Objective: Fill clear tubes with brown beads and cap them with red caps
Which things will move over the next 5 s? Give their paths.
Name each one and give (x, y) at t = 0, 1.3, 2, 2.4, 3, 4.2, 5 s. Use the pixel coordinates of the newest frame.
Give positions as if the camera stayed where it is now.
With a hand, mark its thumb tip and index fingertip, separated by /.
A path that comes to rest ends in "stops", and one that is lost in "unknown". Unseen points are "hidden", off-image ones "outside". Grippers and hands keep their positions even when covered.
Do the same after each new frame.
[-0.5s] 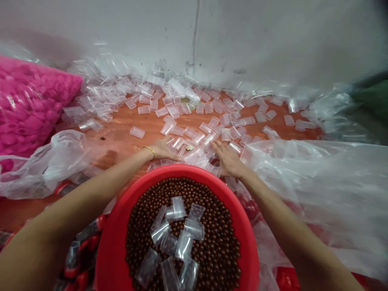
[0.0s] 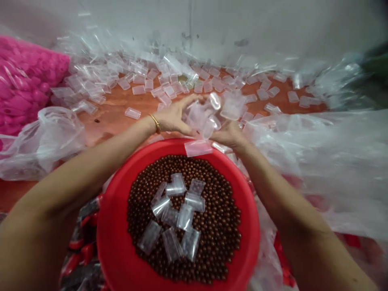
bunch of clear tubes: (208, 116) (174, 251) hidden hidden hidden hidden hidden
clear tube: hidden hidden (169, 267) (171, 261) (181, 273) (201, 246) outside
left hand: (200, 132)/(205, 105) outside (162, 289)/(164, 266) (169, 279)/(164, 264) (175, 281)/(172, 274) (207, 259)/(202, 267) outside
right hand: (192, 134)/(196, 106) outside/(167, 262) outside/(299, 279) outside/(287, 287) (273, 248)/(271, 231) outside outside

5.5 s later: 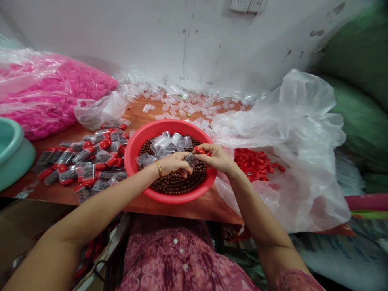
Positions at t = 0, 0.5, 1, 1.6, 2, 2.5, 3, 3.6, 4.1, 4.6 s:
clear tube: (192, 160) (190, 157) (186, 151) (182, 147) (183, 148) (186, 152) (187, 160) (188, 169) (186, 162) hidden
red cap: (198, 150) (211, 138) (202, 147) (203, 145) (199, 144) (193, 144) (191, 157) (194, 169) (191, 159) hidden
left hand: (193, 171)/(194, 165) (195, 167)/(193, 161) (188, 160)/(191, 155) (196, 155)/(188, 150) (197, 156)/(190, 152) (201, 159)/(194, 154) (189, 168)/(188, 166) (189, 177)/(189, 175) (187, 166)/(186, 165) unknown
right hand: (193, 155)/(193, 154) (204, 141)/(202, 148) (195, 152)/(195, 150) (193, 142)/(182, 142) (196, 158)/(193, 149) (198, 148)/(189, 144) (195, 163)/(188, 153) (195, 141)/(182, 136) (215, 138)/(195, 134) (242, 169)/(245, 169)

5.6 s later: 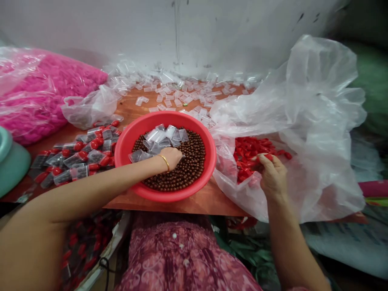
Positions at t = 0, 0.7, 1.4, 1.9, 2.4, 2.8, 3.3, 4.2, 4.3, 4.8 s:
clear tube: hidden (183, 145) (181, 151) (182, 153) (181, 154) (181, 161) (180, 160) (175, 157) (147, 145) hidden
red cap: (268, 158) (245, 158) (192, 139) (189, 145) (187, 147) (185, 157) (184, 158) (180, 153) (151, 141) hidden
left hand: (177, 161)/(178, 162) (189, 151)/(188, 144) (187, 160)/(187, 152) (188, 162)/(188, 155) (188, 161)/(188, 156) (185, 169)/(182, 167) (185, 168)/(181, 167) (177, 157)/(173, 156) (154, 146)/(148, 147) (125, 149)/(123, 144)
right hand: (260, 155)/(259, 158) (248, 153)/(236, 154) (189, 145)/(186, 144) (189, 147)/(185, 144) (189, 150)/(183, 145) (186, 164)/(179, 148) (187, 158)/(181, 152) (200, 128)/(185, 121) (214, 134)/(204, 131) (249, 163)/(251, 160)

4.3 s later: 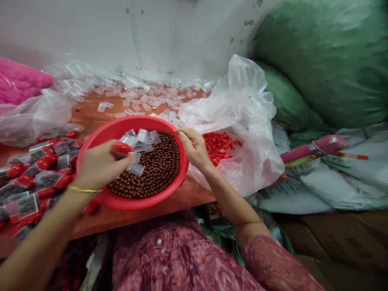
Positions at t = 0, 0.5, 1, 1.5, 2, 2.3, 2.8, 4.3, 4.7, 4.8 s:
clear tube: hidden hidden (143, 171) (147, 160) (151, 147) (154, 157) (153, 152) hidden hidden hidden
red cap: hidden hidden hidden hidden (206, 145) (182, 143) (157, 144) hidden hidden hidden
left hand: (126, 154)/(119, 156) (90, 162)/(87, 157) (139, 174)/(139, 173) (162, 156)/(161, 155) (162, 151)/(160, 147) (160, 167)/(161, 155) (162, 159)/(159, 155) unknown
right hand: (183, 134)/(175, 132) (216, 155)/(217, 153) (215, 149)/(218, 146) (218, 149)/(216, 148) (204, 149)/(203, 148) (176, 149)/(180, 147) (166, 153)/(154, 141) (196, 141)/(193, 140) (208, 151)/(211, 152) (210, 148)/(211, 150)

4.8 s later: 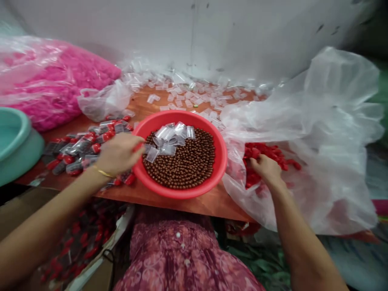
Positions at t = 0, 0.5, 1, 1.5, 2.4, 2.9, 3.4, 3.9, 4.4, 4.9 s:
clear tube: hidden (173, 147) (183, 148) (192, 149) (193, 148) (190, 144) (187, 143) (185, 148) (191, 158) (191, 161)
red cap: (255, 154) (219, 140) (214, 141) (218, 140) (200, 137) (202, 138) (193, 136) (190, 145) (198, 157) (194, 160)
left hand: (144, 147)/(142, 143) (171, 147)/(171, 149) (182, 168)/(182, 171) (196, 157)/(197, 153) (200, 157)/(196, 154) (199, 152)/(194, 151) (193, 151)/(192, 146) (188, 157)/(186, 154) (190, 166)/(187, 165) (191, 170)/(192, 160)
right hand: (251, 158)/(252, 161) (213, 147)/(213, 145) (210, 147)/(208, 148) (212, 145)/(211, 146) (196, 148)/(195, 141) (192, 146)/(198, 145) (195, 143)/(188, 135) (193, 154)/(185, 145) (201, 128)/(187, 140) (186, 135)/(177, 133)

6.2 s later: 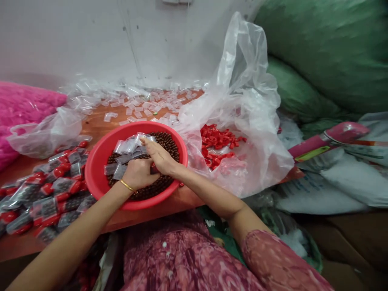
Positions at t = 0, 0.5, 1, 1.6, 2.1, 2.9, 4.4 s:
clear tube: hidden hidden hidden (132, 166) (137, 164) hidden (154, 160)
red cap: hidden hidden (222, 139) (174, 148) (174, 148) (175, 147) hidden
right hand: (146, 143)/(133, 141) (205, 147)/(208, 151) (215, 139)/(217, 139) (167, 150)/(171, 154) stops

